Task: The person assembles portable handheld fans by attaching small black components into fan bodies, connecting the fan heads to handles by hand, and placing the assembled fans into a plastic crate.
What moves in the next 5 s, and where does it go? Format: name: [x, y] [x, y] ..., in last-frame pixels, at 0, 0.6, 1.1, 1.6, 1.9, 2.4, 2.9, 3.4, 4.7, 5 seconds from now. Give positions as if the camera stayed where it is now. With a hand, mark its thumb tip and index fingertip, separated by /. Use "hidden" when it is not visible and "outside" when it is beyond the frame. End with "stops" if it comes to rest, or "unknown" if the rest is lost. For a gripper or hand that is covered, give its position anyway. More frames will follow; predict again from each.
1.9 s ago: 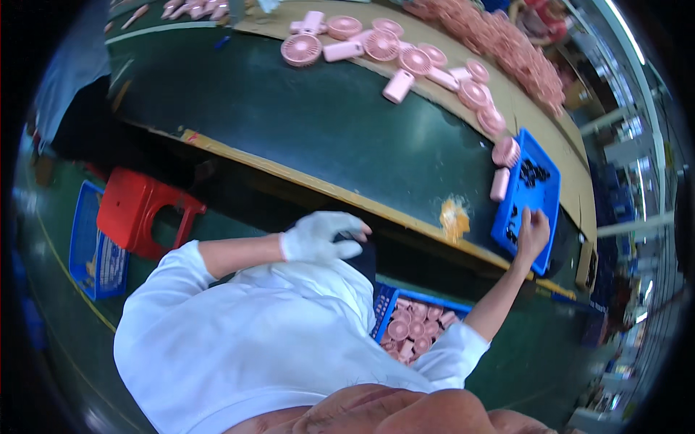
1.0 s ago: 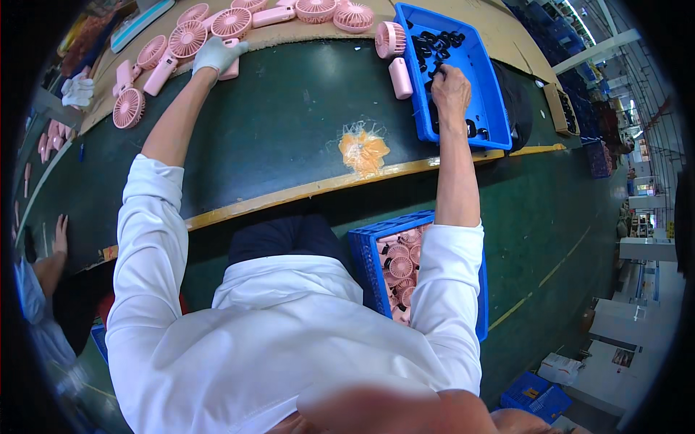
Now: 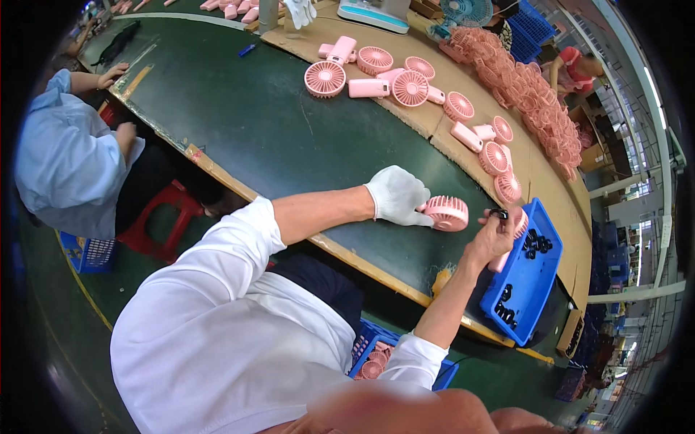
pink handheld fan: [437, 212] [435, 185] [431, 183] [435, 177] [432, 180] [436, 193] [441, 190] [500, 229] stops
pink handheld fan: [331, 68] [331, 68] [331, 68] [331, 68] [331, 68] [331, 68] [331, 68] [331, 68] [409, 191] [431, 227]
small black plastic clip: [501, 215] [452, 200] [424, 185] [422, 186] [413, 189] [432, 198] [438, 204] hidden hidden hidden
left hand: [426, 221]/[405, 206] [429, 197]/[427, 205] [430, 186]/[417, 207] [431, 196]/[414, 204] [426, 197]/[411, 202] [427, 182]/[424, 207] [419, 191]/[414, 195] [399, 160]/[401, 146] [392, 202]/[387, 176] [423, 236]/[416, 212]
right hand: [495, 213]/[500, 207] [451, 203]/[457, 198] [421, 203]/[427, 196] [421, 204]/[428, 202] [425, 207]/[434, 208] [443, 194]/[422, 208] [430, 193]/[439, 185] [499, 230]/[505, 230] [524, 295]/[535, 290] [528, 299]/[538, 294]

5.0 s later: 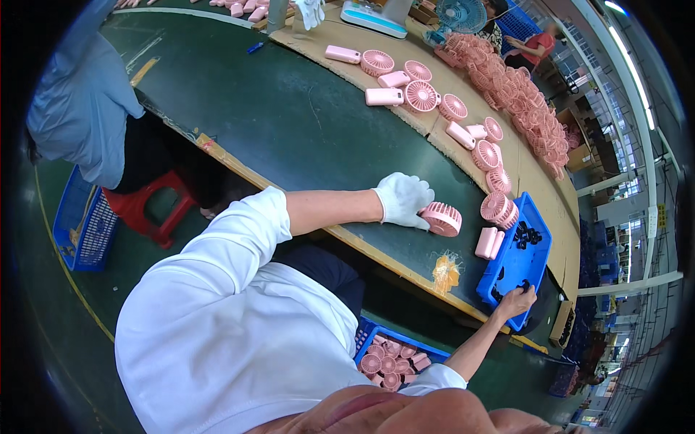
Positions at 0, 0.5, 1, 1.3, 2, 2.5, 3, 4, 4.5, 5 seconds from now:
pink handheld fan: [432, 215] [436, 180] [435, 167] [433, 164] [434, 168] [444, 193] [445, 183] [452, 193] [481, 218] [481, 218]
small black plastic clip: [525, 285] [484, 200] [435, 178] [419, 177] [422, 182] [429, 186] [436, 190] [451, 198] hidden hidden
left hand: [423, 226]/[416, 204] [427, 195]/[407, 193] [427, 176]/[422, 190] [428, 177]/[406, 193] [420, 164]/[418, 195] [426, 181]/[422, 213] [424, 183]/[430, 210] [419, 203]/[415, 201] [419, 207]/[414, 202] [395, 115]/[388, 99]
right hand: [521, 289]/[530, 284] [481, 201]/[487, 194] [440, 185]/[442, 179] [414, 188]/[419, 180] [440, 174]/[416, 189] [426, 193]/[431, 186] [454, 187]/[424, 187] [443, 193]/[454, 199] [507, 250]/[512, 252] [502, 267]/[504, 267]

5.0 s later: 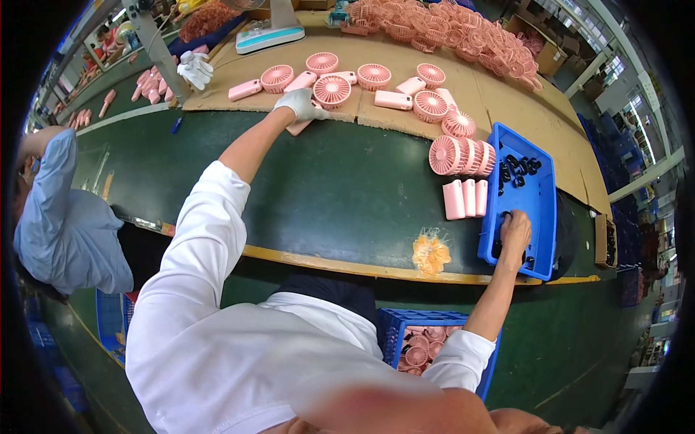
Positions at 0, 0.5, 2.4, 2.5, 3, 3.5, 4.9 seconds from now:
pink handheld fan: [320, 101] [376, 187] [336, 144] [344, 150] [370, 163] [392, 158] [431, 173]
small black plastic clip: [506, 216] [545, 222] [336, 159] [354, 166] [376, 166] [398, 166] [435, 179]
left hand: [322, 115]/[311, 102] [373, 201]/[358, 183] [345, 154]/[342, 174] [341, 150]/[348, 175] [348, 161]/[357, 176] [370, 178]/[381, 187] [265, 96]/[256, 91]
right hand: [508, 214]/[510, 213] [540, 223]/[542, 219] [338, 170]/[343, 171] [354, 160]/[345, 174] [353, 165]/[351, 163] [397, 162]/[353, 156] [492, 198]/[495, 192]

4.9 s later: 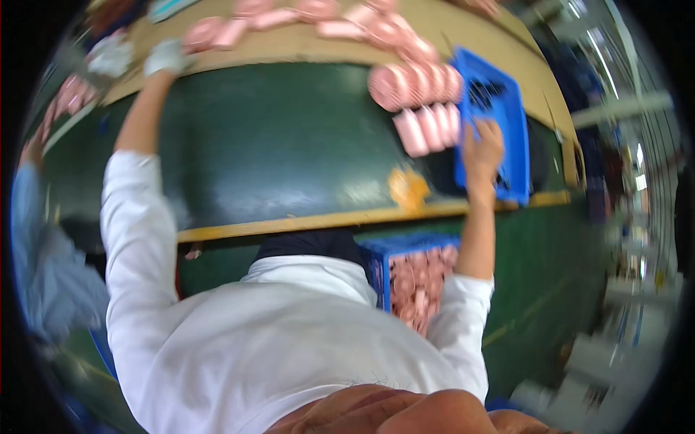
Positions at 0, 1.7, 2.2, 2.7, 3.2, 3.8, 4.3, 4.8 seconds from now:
pink handheld fan: [188, 43] [238, 125] [289, 173] [252, 139] [251, 141] [267, 146] [342, 189] [354, 208]
small black plastic clip: hidden [345, 178] [279, 204] [243, 157] [250, 160] [262, 157] [326, 215] hidden
left hand: [195, 55]/[184, 53] [248, 141]/[252, 137] [297, 202]/[290, 194] [261, 148]/[263, 156] [260, 150]/[263, 157] [243, 154]/[279, 148] [303, 192]/[329, 206] [317, 203]/[337, 207]
right hand: [467, 127]/[470, 121] [344, 183]/[345, 181] [296, 205]/[294, 199] outside outside [401, 286]/[397, 251] [358, 214]/[333, 203] [343, 219]/[363, 190]

